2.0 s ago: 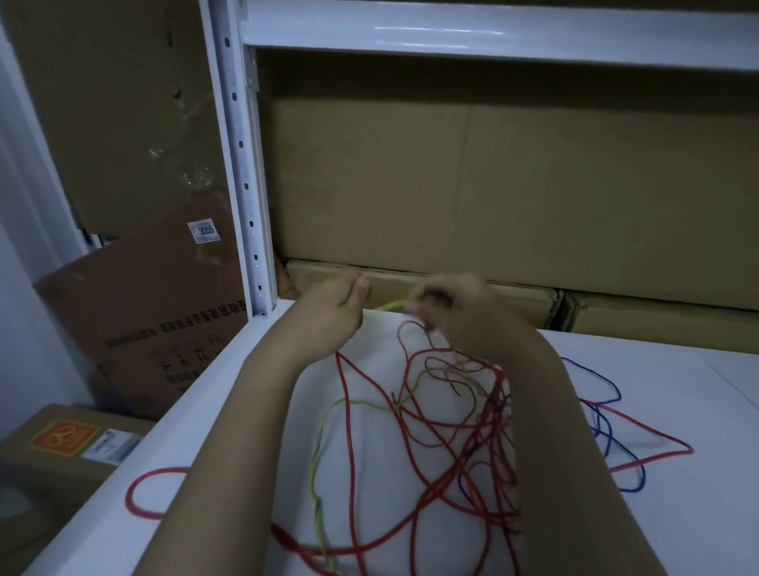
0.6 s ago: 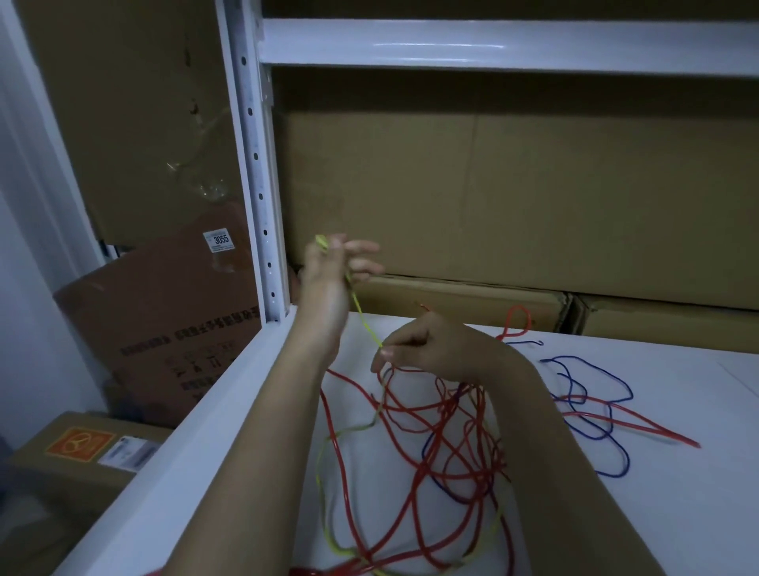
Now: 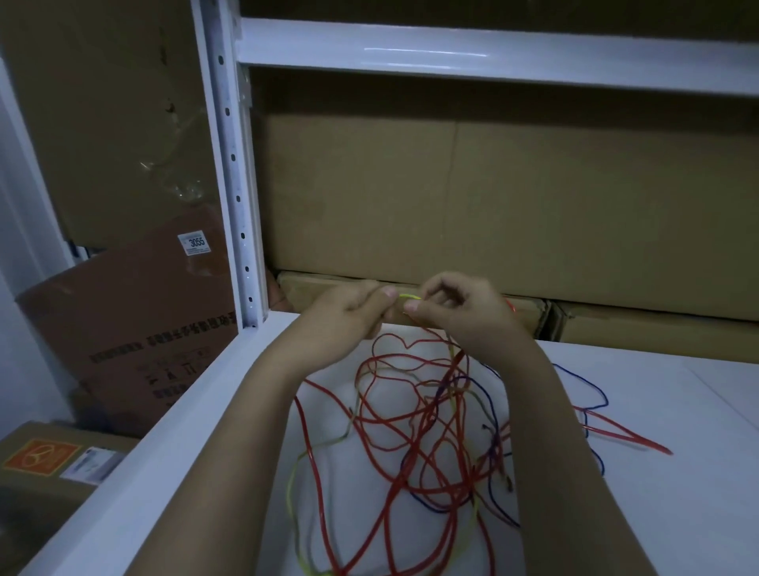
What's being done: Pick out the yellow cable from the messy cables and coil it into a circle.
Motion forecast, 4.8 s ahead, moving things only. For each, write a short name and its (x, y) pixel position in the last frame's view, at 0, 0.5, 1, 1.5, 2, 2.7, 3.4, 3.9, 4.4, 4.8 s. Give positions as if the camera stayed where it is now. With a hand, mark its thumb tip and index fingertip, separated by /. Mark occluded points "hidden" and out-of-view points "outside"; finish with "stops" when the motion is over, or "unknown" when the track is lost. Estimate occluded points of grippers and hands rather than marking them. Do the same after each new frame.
yellow cable: (401, 297) (359, 249) (381, 225) (355, 263) (326, 267) (388, 306) (389, 259) (377, 292) (330, 257) (359, 304)
tangle of red and blue cables: (436, 428) (411, 427) (423, 393) (437, 394) (428, 411) (438, 408) (425, 393) (429, 392) (418, 416) (418, 416)
left hand: (397, 283)/(390, 320) (325, 233)/(341, 262) (337, 233)/(360, 264) (341, 229)/(347, 267) (355, 267)/(350, 281) (392, 293)/(376, 333) (364, 260)/(360, 302) (367, 246)/(364, 295) (352, 255)/(359, 257) (404, 335)/(372, 327)
right hand: (405, 304)/(414, 304) (416, 321)/(403, 327) (476, 235)/(472, 248) (404, 293)/(400, 305) (369, 338)/(373, 347) (414, 325)/(414, 332) (472, 256)/(465, 281) (449, 276)/(441, 286) (380, 339)/(368, 336) (406, 344)/(404, 337)

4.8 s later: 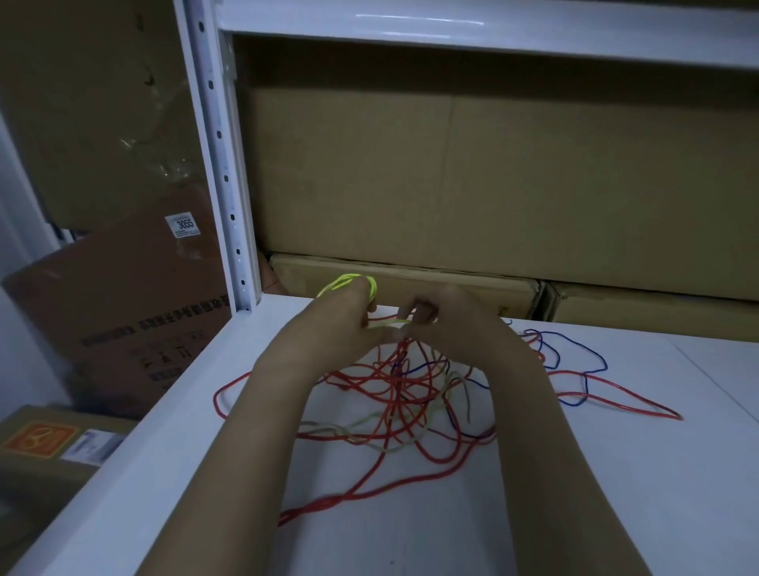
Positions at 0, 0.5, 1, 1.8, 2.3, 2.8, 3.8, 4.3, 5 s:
yellow cable: (353, 287) (378, 280) (383, 141) (357, 145) (366, 197) (340, 228) (243, 377) (152, 563) (171, 406)
tangle of red and blue cables: (409, 398) (409, 398) (427, 414) (460, 446) (484, 496) (497, 539) outside stops
left hand: (399, 318)/(367, 311) (404, 284)/(381, 309) (414, 116)/(393, 156) (380, 137)/(368, 201) (376, 187)/(357, 253) (337, 228)/(347, 289) (253, 376)/(252, 448) (144, 461)/outside (148, 354)/(176, 387)
right hand: (401, 327)/(398, 321) (435, 304)/(424, 304) (466, 331)/(464, 340) (595, 110)/(587, 135) (505, 251)/(494, 278) (555, 191)/(525, 194) (343, 379)/(319, 282) (239, 389)/(246, 369) (248, 537)/(265, 518)

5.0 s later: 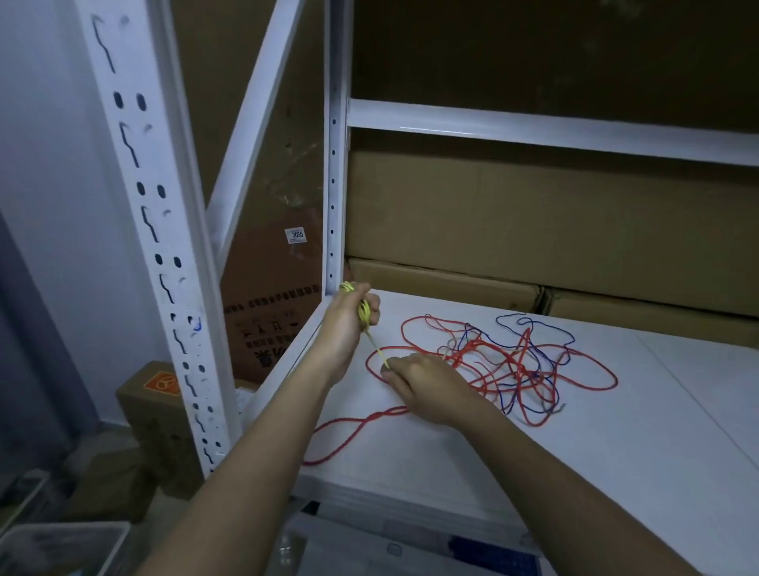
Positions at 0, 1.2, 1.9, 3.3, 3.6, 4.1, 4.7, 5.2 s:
yellow cable: (361, 309) (412, 350) (454, 241) (413, 282) (357, 295) (354, 316) (416, 370) (404, 348)
tangle of red and blue cables: (504, 366) (504, 366) (526, 344) (480, 361) (512, 358) stops
left hand: (360, 285)/(374, 295) (424, 358)/(405, 360) (470, 238)/(456, 260) (438, 259)/(435, 283) (369, 286)/(363, 295) (368, 318)/(372, 319) (423, 336)/(430, 379) (398, 310)/(420, 351)
right hand: (386, 367)/(385, 370) (493, 342)/(491, 349) (543, 180)/(535, 189) (481, 224)/(482, 227) (405, 328)/(405, 326) (384, 405)/(381, 400) (429, 337)/(429, 348) (438, 331)/(440, 356)

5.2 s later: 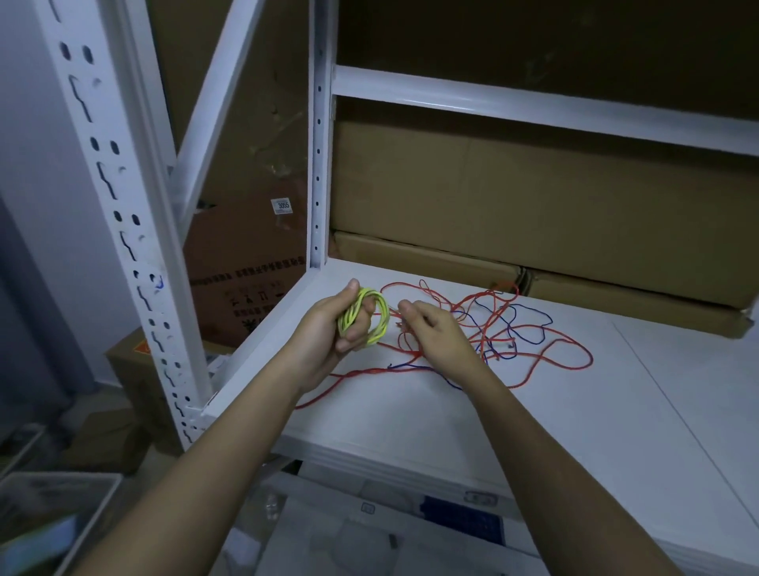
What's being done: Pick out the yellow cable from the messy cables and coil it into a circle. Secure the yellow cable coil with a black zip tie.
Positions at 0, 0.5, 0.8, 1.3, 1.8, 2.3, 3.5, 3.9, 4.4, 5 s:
yellow cable: (364, 316) (346, 300) (371, 304) (346, 340) (359, 340) (375, 346) outside outside outside outside
left hand: (358, 279)/(375, 318) (345, 283)/(364, 283) (381, 309)/(385, 325) (356, 306)/(352, 350) (362, 299)/(361, 337) (369, 310)/(371, 323) (672, 383)/(656, 387) outside outside outside
right hand: (400, 302)/(401, 326) (393, 389)/(382, 367) (391, 349)/(383, 343) (360, 317)/(358, 316) (370, 314)/(358, 318) (386, 307)/(372, 318) outside outside outside outside

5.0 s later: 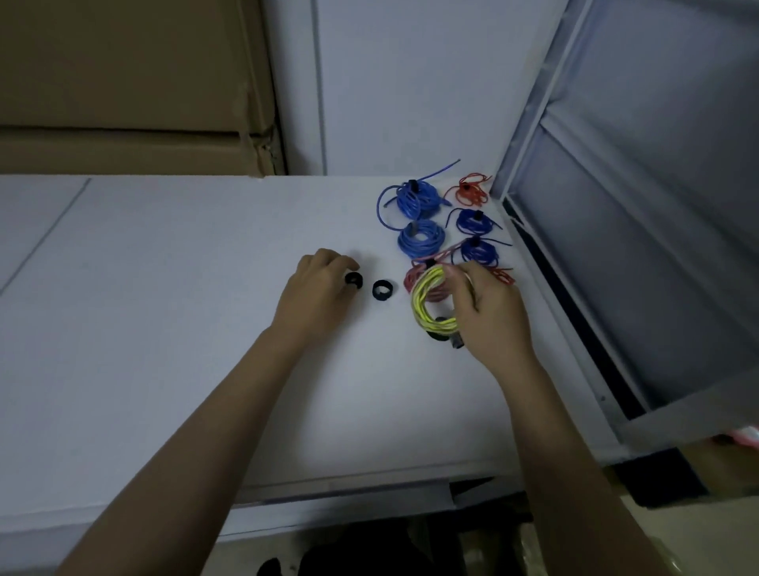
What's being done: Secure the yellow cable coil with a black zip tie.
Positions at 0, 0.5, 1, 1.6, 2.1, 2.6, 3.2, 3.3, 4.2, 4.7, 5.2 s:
yellow cable: (440, 300) (426, 287) (369, 300) (365, 317) (364, 301) (359, 297) (362, 290) (360, 277) (362, 282) (352, 291) (351, 297)
black strap tie: (353, 280) (357, 275) (341, 264) (332, 267) (333, 244) (317, 240) (305, 244) (304, 240) (330, 255) stops
left hand: (348, 286)/(352, 268) (353, 276)/(353, 274) (340, 269)/(347, 270) (312, 248)/(319, 227) (324, 248)/(340, 220) (306, 237)/(314, 201) (324, 252)/(300, 196) (330, 256)/(308, 199) (334, 265)/(334, 219) (336, 271)/(336, 221) (340, 274)/(343, 222)
right hand: (452, 268)/(444, 277) (435, 253)/(426, 269) (365, 267)/(355, 271) (357, 284)/(342, 281) (364, 268)/(342, 266) (357, 262)/(334, 262) (360, 254)/(341, 256) (363, 239)/(340, 239) (371, 243)/(354, 234) (372, 261)/(349, 247) (361, 272)/(344, 248)

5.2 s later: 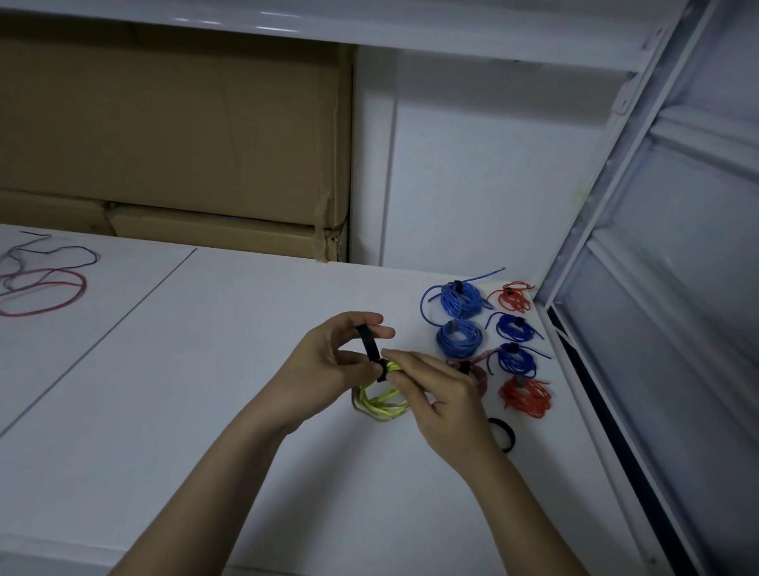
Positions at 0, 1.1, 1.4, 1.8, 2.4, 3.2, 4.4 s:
yellow cable: (382, 392) (391, 397) (390, 409) (391, 390) (386, 388) (390, 351) (394, 276)
black strap tie: (371, 350) (385, 354) (389, 365) (398, 357) (384, 357) (380, 329) (398, 264)
left hand: (375, 368)/(385, 323) (373, 342)/(399, 329) (381, 347)/(401, 306) (387, 355)/(399, 328) (386, 362)/(402, 316) (382, 329)/(367, 338) (386, 279)/(380, 272)
right hand: (394, 370)/(383, 345) (399, 368)/(393, 358) (395, 377)/(387, 368) (392, 361)/(386, 360) (397, 356)/(389, 341) (404, 326)/(397, 308) (459, 276)/(453, 276)

